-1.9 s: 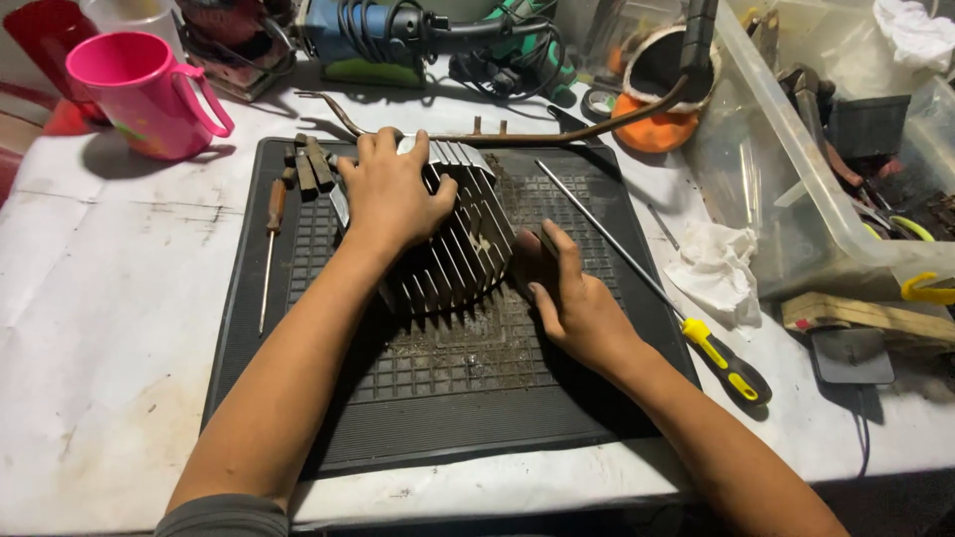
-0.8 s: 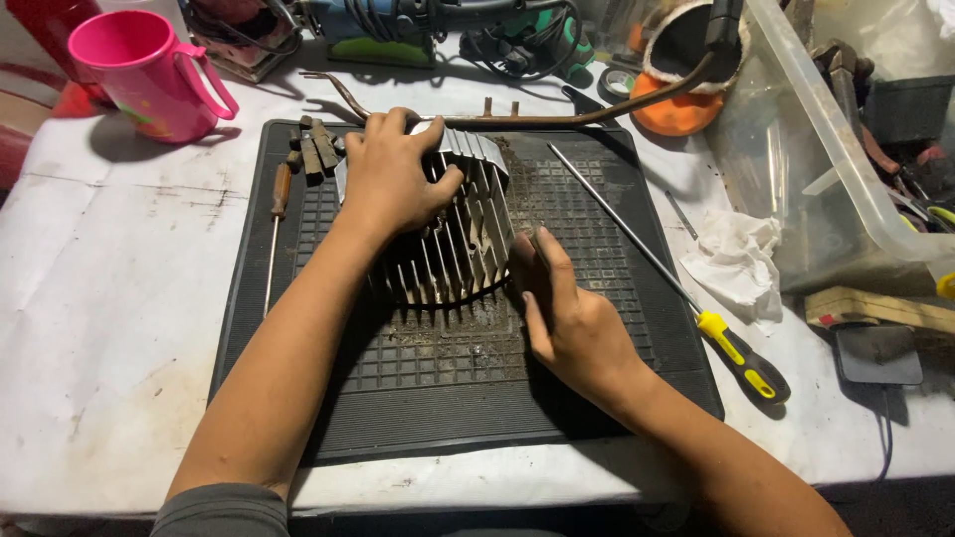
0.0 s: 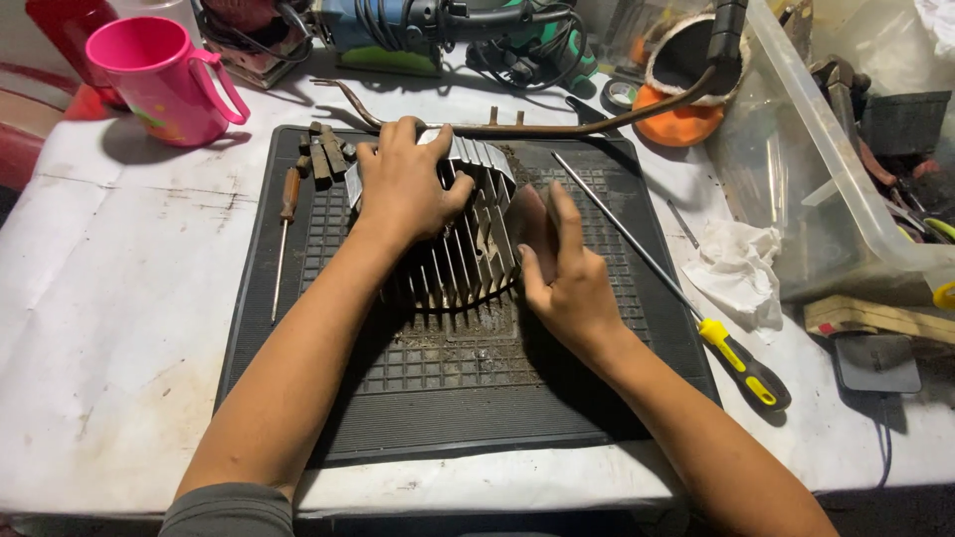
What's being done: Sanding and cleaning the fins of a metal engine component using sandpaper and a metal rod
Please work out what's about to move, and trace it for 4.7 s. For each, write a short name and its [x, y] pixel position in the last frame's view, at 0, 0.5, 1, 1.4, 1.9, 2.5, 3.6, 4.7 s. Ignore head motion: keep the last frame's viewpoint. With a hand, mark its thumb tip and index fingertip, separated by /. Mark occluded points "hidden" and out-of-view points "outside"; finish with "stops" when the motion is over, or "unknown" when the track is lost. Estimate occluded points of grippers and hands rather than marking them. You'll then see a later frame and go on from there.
folded reddish sandpaper: [530, 227] [520, 254] [532, 270] [540, 275] [544, 301] [596, 250] [532, 236] [529, 222]
flat gray metal plate: hidden hidden hidden hidden [566, 267] [621, 220] hidden hidden
right hand: [523, 255]/[550, 189] [520, 288]/[530, 221] [537, 304]/[548, 242] [531, 309]/[561, 246] [536, 324]/[561, 254] [585, 272]/[619, 205] [540, 261]/[538, 198] [543, 246]/[532, 195]

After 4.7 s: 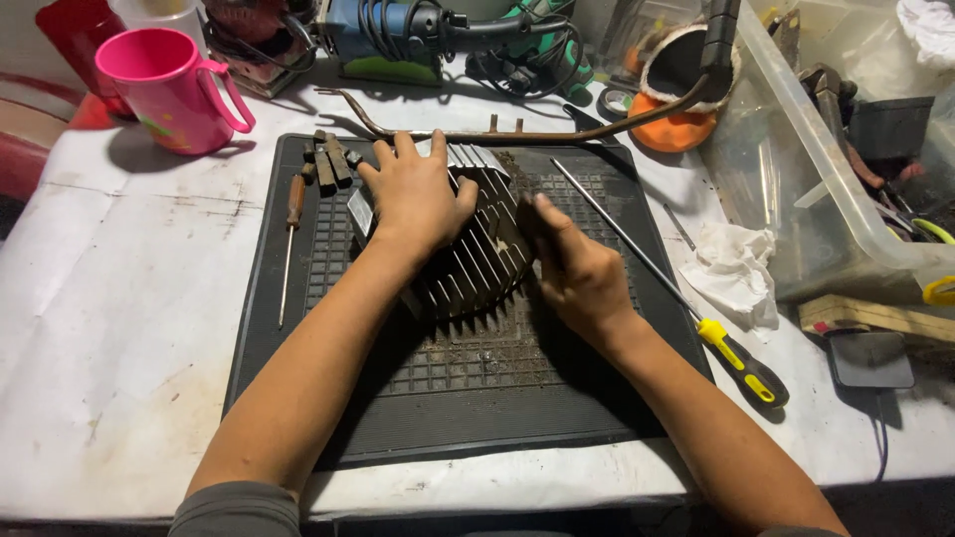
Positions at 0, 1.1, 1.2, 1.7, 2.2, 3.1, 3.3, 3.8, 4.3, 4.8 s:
folded reddish sandpaper: [533, 227] [531, 197] [534, 203] [529, 199] [526, 199] [503, 172] [507, 175] [530, 204] [539, 214] [543, 215]
left hand: [458, 189]/[435, 138] [465, 170]/[431, 141] [464, 171]/[431, 141] [462, 171]/[430, 141] [463, 172]/[431, 141] [460, 166]/[431, 138] [461, 167]/[431, 140] [465, 164]/[429, 152] [481, 174]/[468, 145] [485, 175]/[473, 141]
right hand: [546, 250]/[535, 200] [527, 217]/[542, 187] [524, 219]/[537, 189] [522, 210]/[544, 215] [522, 216]/[532, 214] [507, 192]/[513, 181] [510, 185]/[518, 184] [527, 215]/[537, 218] [533, 224]/[548, 238] [537, 223]/[557, 235]

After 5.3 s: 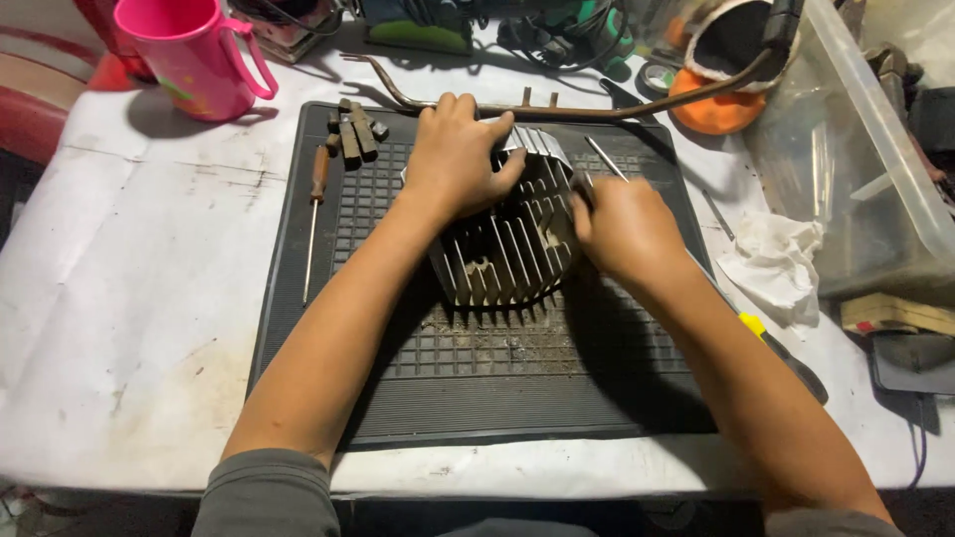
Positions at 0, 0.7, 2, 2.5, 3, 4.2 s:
folded reddish sandpaper: [580, 189] [573, 170] [585, 191] [594, 212] [589, 202] [569, 161]
right hand: [574, 199]/[593, 212] [565, 177]/[583, 187] [578, 172]/[598, 183] [589, 210]/[606, 221] [583, 209]/[599, 220] [561, 159]/[580, 175]

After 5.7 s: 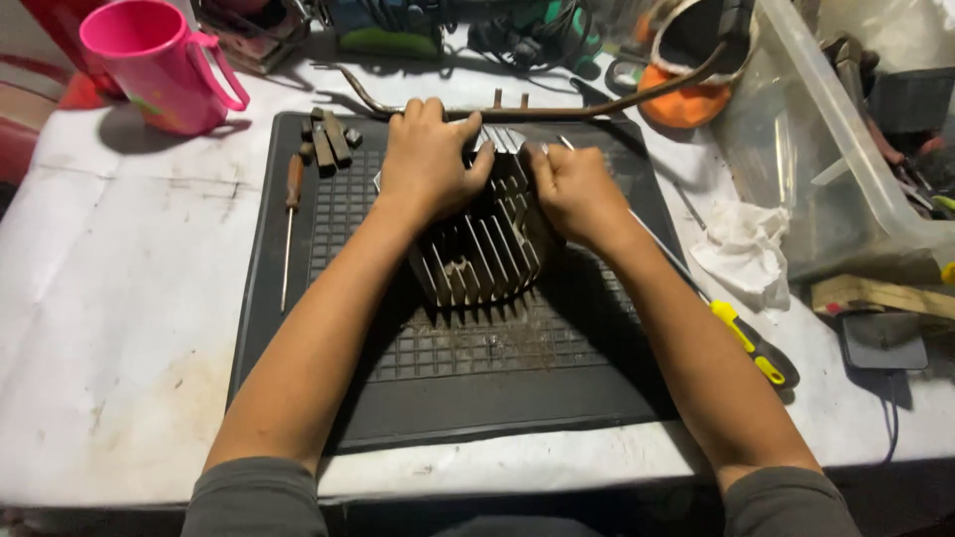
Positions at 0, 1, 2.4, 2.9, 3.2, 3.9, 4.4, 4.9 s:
folded reddish sandpaper: [533, 170] [539, 170] [560, 207] [565, 227] [565, 231] [567, 225] [544, 184] [525, 172]
right hand: [530, 149]/[546, 187] [534, 155]/[548, 181] [554, 171]/[574, 197] [567, 190]/[579, 221] [573, 194]/[591, 224] [570, 196]/[591, 225] [541, 179]/[556, 199] [530, 170]/[540, 177]

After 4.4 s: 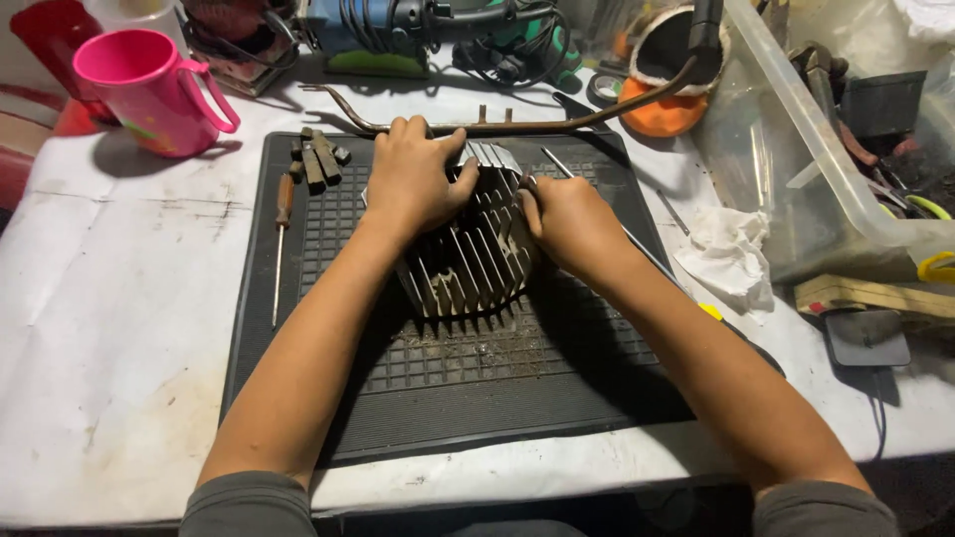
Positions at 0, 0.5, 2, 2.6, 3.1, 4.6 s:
folded reddish sandpaper: [528, 194] [510, 183] [525, 203] [563, 206] [554, 189] [507, 124]
flat gray metal plate: hidden hidden hidden [615, 180] [612, 185] [601, 194]
left hand: [471, 165]/[462, 136] [473, 165]/[463, 134] [470, 167]/[462, 137] [497, 165]/[492, 134] [525, 181]/[529, 139] [491, 133]/[483, 108]
right hand: [525, 190]/[541, 209] [515, 181]/[525, 188] [525, 208]/[543, 214] [589, 161]/[590, 205] [632, 160]/[590, 193] [600, 184]/[606, 174]

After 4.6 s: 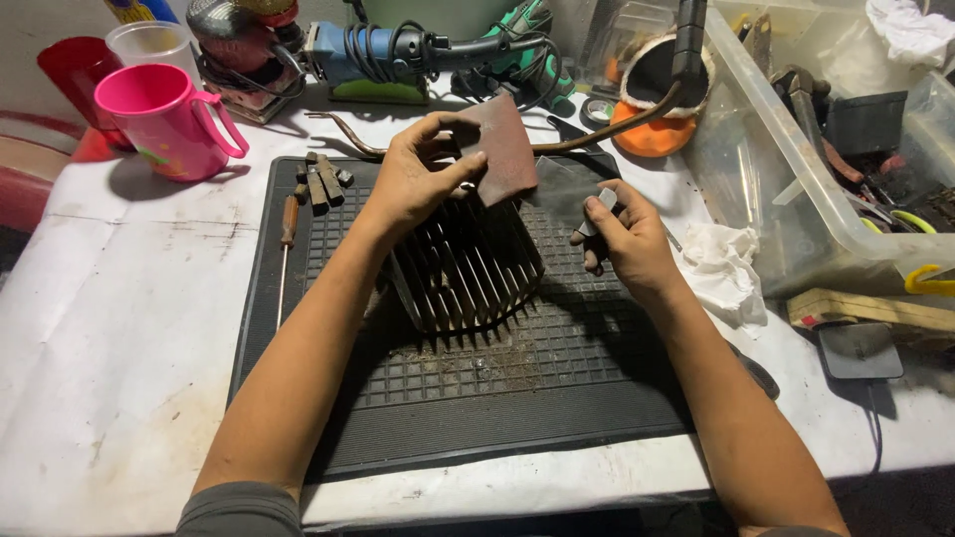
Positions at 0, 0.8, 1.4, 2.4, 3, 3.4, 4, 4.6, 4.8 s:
folded reddish sandpaper: [498, 148] [488, 124] [500, 135] [527, 166] [539, 179] [534, 165] [552, 202] [562, 256] [541, 256]
flat gray metal plate: [591, 212] [561, 191] [570, 190] [575, 219] [578, 230] [576, 215] hidden hidden hidden
left hand: [484, 156]/[476, 133] [482, 144]/[455, 91] [497, 158]/[465, 90] [550, 188]/[484, 101] [570, 205]/[499, 132] [560, 186]/[497, 106] [578, 242]/[536, 121] [483, 154]/[432, 55] [472, 169]/[433, 92]
right hand: [590, 202]/[595, 193] [576, 210]/[585, 202] [581, 205]/[589, 205] [576, 214]/[566, 194] [543, 243]/[584, 175] [566, 228]/[576, 167] [568, 212]/[567, 239] [562, 250]/[554, 233] [536, 248]/[529, 230]

